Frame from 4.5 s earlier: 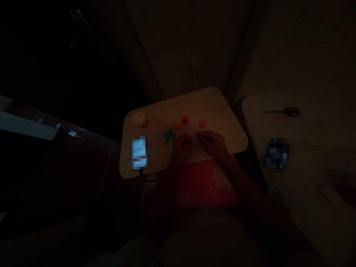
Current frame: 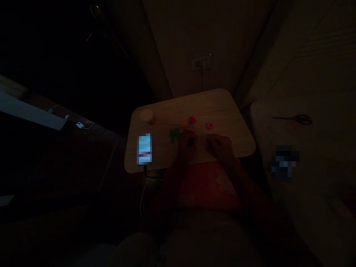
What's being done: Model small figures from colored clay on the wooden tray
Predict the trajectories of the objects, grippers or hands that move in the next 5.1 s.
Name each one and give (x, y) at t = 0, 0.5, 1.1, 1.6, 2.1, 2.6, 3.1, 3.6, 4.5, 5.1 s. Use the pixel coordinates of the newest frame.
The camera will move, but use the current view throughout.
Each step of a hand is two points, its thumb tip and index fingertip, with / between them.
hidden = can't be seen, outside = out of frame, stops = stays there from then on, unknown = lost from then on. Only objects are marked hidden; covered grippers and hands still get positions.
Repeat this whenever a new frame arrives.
left hand: (195, 145)/(196, 142) (196, 143)/(196, 142) (204, 143)/(203, 140) (205, 143)/(204, 141) (204, 143)/(204, 143) (202, 141)/(201, 142) (199, 139)/(202, 139) (204, 142)/(200, 144) (202, 141)/(201, 145) (199, 140)/(202, 137)
right hand: (207, 137)/(208, 147) (209, 136)/(203, 131) (204, 141)/(202, 143) (203, 142)/(204, 145) (202, 143)/(203, 145) (207, 139)/(208, 144) (207, 139)/(204, 137) (206, 141)/(209, 144) (206, 139)/(207, 140) (207, 138)/(206, 133)

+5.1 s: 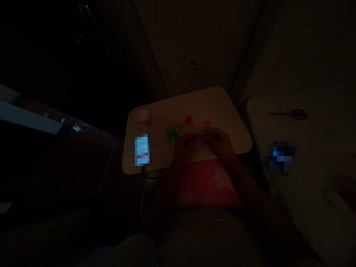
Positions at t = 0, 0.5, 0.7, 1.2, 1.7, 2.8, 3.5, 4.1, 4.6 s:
right hand: (204, 137)/(202, 132) (203, 139)/(205, 139) (204, 136)/(203, 138) (202, 138)/(203, 138) (204, 138)/(202, 136) (204, 137)/(201, 134) (203, 137)/(202, 137) (204, 136)/(204, 141) (204, 137)/(201, 137)

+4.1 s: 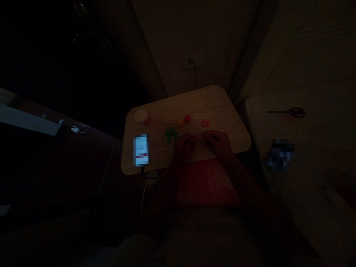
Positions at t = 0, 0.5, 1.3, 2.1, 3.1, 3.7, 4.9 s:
left hand: (195, 137)/(197, 141) (196, 139)/(198, 137) (195, 139)/(196, 136) (198, 139)/(198, 139) (194, 138)/(186, 134) (194, 136)/(190, 131) (200, 138)/(199, 146)
right hand: (203, 135)/(203, 140) (203, 137)/(200, 136) (201, 139)/(201, 135) (201, 140)/(201, 138) (202, 140)/(197, 137) (200, 139)/(198, 132) (198, 144)/(197, 146)

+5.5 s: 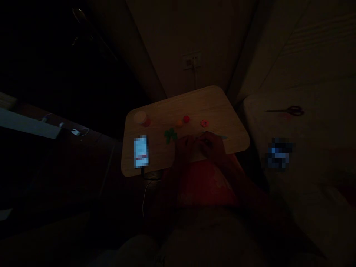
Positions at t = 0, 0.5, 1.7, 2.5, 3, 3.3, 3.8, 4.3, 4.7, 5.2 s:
left hand: (192, 135)/(191, 146) (191, 134)/(190, 144) (192, 135)/(191, 145) (192, 136)/(191, 145) (192, 136)/(191, 145) (191, 136)/(191, 145) (192, 137)/(192, 144) (191, 138)/(191, 136) (198, 139)/(197, 134) (195, 140)/(197, 138)
right hand: (199, 140)/(199, 142) (205, 135)/(198, 131) (202, 137)/(198, 133) (199, 140)/(201, 141) (206, 134)/(206, 145) (203, 136)/(200, 134) (202, 136)/(201, 137) (208, 133)/(203, 130) (208, 132)/(204, 132) (203, 136)/(204, 134)

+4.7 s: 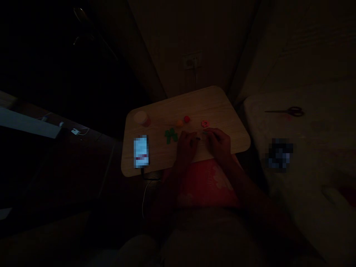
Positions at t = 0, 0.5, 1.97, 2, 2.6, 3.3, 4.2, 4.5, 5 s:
left hand: (198, 139)/(198, 134) (196, 140)/(197, 138) (195, 139)/(195, 137) (196, 140)/(196, 137) (197, 141)/(195, 138) (196, 140)/(195, 136) (194, 138)/(194, 136) (196, 139)/(197, 140) (200, 139)/(196, 145)
right hand: (209, 133)/(204, 132) (203, 136)/(204, 134) (202, 137)/(201, 136) (202, 137)/(201, 136) (201, 138)/(200, 137) (200, 139)/(199, 136) (201, 138)/(198, 132) (197, 142)/(194, 138) (198, 143)/(194, 143)

